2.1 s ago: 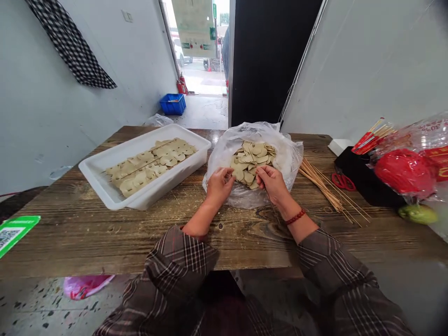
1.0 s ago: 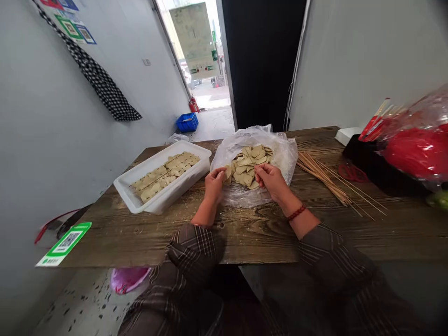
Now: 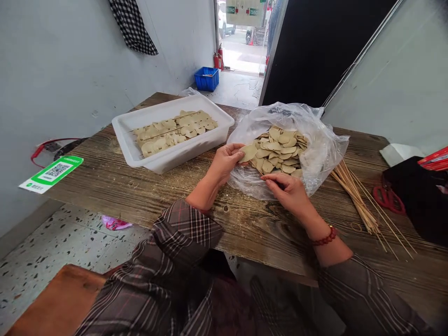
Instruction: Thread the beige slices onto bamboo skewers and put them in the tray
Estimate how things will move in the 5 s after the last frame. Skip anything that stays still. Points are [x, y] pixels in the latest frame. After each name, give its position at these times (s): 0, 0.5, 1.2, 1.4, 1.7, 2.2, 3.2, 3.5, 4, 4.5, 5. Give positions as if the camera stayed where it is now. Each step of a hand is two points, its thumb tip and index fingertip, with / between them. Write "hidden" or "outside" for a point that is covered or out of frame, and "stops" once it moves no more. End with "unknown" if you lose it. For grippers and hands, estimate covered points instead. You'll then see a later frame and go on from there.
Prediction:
beige slice: [248, 152] [251, 154] [253, 154] [254, 154] [255, 158] [250, 157] [254, 158] [255, 158] [254, 157] [247, 150] [264, 165]
left hand: [247, 152]/[246, 148] [250, 154]/[249, 151] [252, 155]/[252, 152] [254, 156]/[253, 154] [259, 158]/[256, 155] [253, 153]/[251, 153] [257, 157]/[254, 154] [258, 159]/[255, 156] [255, 153]/[255, 153] [252, 149]/[249, 152] [268, 163]/[264, 169]

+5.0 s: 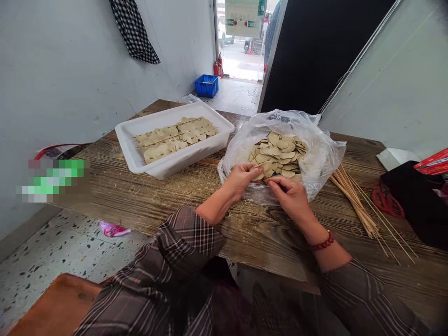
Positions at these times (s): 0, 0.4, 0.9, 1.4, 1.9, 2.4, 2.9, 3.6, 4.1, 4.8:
bamboo skewer: [260, 172] [280, 161] [282, 160] [278, 158] [261, 170] stops
beige slice: [264, 171] [280, 163] [282, 162] [278, 164] [263, 176] stops
left hand: [268, 169]/[264, 174] [253, 157]/[253, 159] [268, 179]/[268, 172] [251, 157]/[251, 158] [247, 151]/[245, 153] [249, 152]/[246, 153] [249, 153]/[247, 153] [250, 155]/[249, 155] [250, 152]/[247, 157] [251, 155]/[250, 160]
right hand: [270, 183]/[265, 184] [287, 172]/[282, 172] [289, 170]/[284, 171] [285, 173]/[280, 172] [272, 183]/[267, 184] stops

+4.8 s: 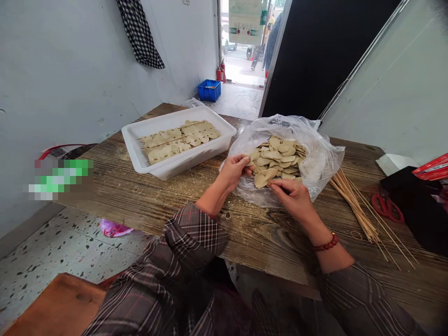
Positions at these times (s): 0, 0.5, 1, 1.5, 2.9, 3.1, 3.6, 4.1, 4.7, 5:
bamboo skewer: [260, 174] [262, 174] [265, 174] [264, 174] [261, 175] [261, 175] [263, 172] [264, 173] [267, 172] [282, 162]
beige slice: [263, 178] [264, 177] [267, 176] [265, 177] [263, 178] [263, 178] [264, 176] [265, 177] [268, 175] [283, 165]
beige slice: [254, 156] [254, 161] [261, 168] [262, 171] [260, 173] [260, 172] [261, 171] [262, 170] [266, 169] [282, 157]
left hand: [253, 158]/[251, 162] [254, 159]/[253, 162] [265, 168]/[262, 171] [265, 167]/[261, 168] [266, 165]/[265, 168] [266, 164]/[266, 165] [267, 165]/[267, 168] [267, 165]/[267, 168] [268, 162]/[269, 164] [259, 167]/[259, 168]
right hand: [272, 186]/[267, 187] [272, 186]/[267, 186] [273, 184]/[268, 185] [273, 184]/[269, 185] [269, 185]/[266, 188] [270, 184]/[267, 188] [269, 182]/[268, 189] [270, 183]/[269, 189] [275, 182]/[273, 188] [289, 174]/[285, 176]

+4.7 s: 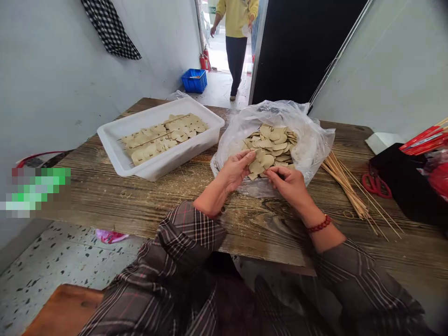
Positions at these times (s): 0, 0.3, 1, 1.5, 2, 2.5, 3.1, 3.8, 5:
bamboo skewer: [258, 162] [273, 151] [277, 148] [275, 149] [272, 148] [271, 150] [272, 150] [264, 157] [245, 166]
beige slice: [260, 166] [275, 154] [276, 152] [275, 153] [273, 154] [272, 156] [272, 156] [267, 160] [251, 173]
beige slice: [257, 160] [272, 146] [276, 144] [274, 145] [271, 147] [271, 148] [271, 148] [262, 153] [246, 167]
beige slice: hidden hidden hidden hidden hidden hidden [247, 156] [240, 150] [230, 143]
left hand: [258, 152]/[260, 154] [250, 159]/[250, 159] [254, 164]/[260, 161] [249, 159]/[253, 159] [245, 154]/[243, 156] [248, 166]/[249, 170] [244, 159]/[246, 160] [239, 149]/[235, 144] [228, 144]/[221, 144]
right hand: [267, 172]/[266, 178] [280, 162]/[278, 165] [283, 161]/[279, 164] [281, 162]/[278, 164] [279, 163]/[276, 165] [278, 164]/[276, 166] [278, 164]/[275, 166] [273, 167]/[271, 170] [258, 181]/[256, 184]

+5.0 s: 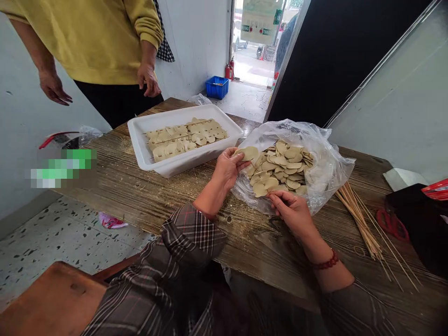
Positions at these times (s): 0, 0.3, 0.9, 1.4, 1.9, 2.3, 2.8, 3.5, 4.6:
beige slice: [248, 153] [249, 154] [253, 156] [256, 157] [255, 157] [255, 157] [257, 158] [257, 159] [263, 160]
left hand: [246, 155]/[239, 153] [247, 155]/[240, 153] [251, 157]/[243, 156] [255, 160]/[246, 158] [252, 160]/[249, 155] [252, 156]/[248, 156] [257, 157]/[251, 158] [254, 158]/[250, 157] [260, 157]/[262, 159]

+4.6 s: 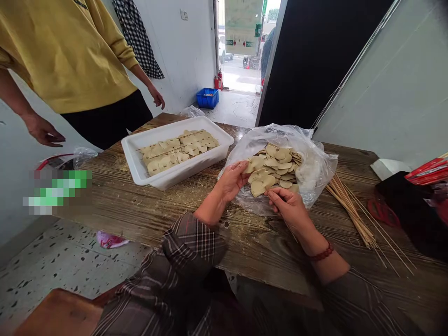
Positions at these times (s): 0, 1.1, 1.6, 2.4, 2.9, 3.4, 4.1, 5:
bamboo skewer: [257, 178] [252, 179] [254, 178] [260, 176] [261, 176] [256, 177] [258, 176] [291, 156]
beige slice: [260, 186] [255, 185] [257, 185] [263, 180] [265, 180] [259, 182] [260, 183] [291, 166]
beige slice: [258, 178] [252, 178] [254, 178] [260, 175] [262, 174] [258, 176] [259, 177] [291, 159]
beige slice: [253, 164] [248, 163] [251, 164] [254, 166] [256, 171] [252, 168] [255, 167] [290, 149]
left hand: [249, 162]/[252, 163] [250, 164]/[250, 163] [253, 166]/[253, 166] [257, 166]/[263, 166] [268, 177]/[265, 172] [258, 166]/[260, 164] [262, 171]/[262, 167] [271, 193]/[275, 190]
right hand: [267, 192]/[265, 196] [266, 195]/[262, 197] [267, 196]/[263, 197] [271, 192]/[267, 193] [270, 191]/[265, 193] [267, 193]/[263, 195] [267, 192]/[262, 193] [295, 176]/[289, 175]

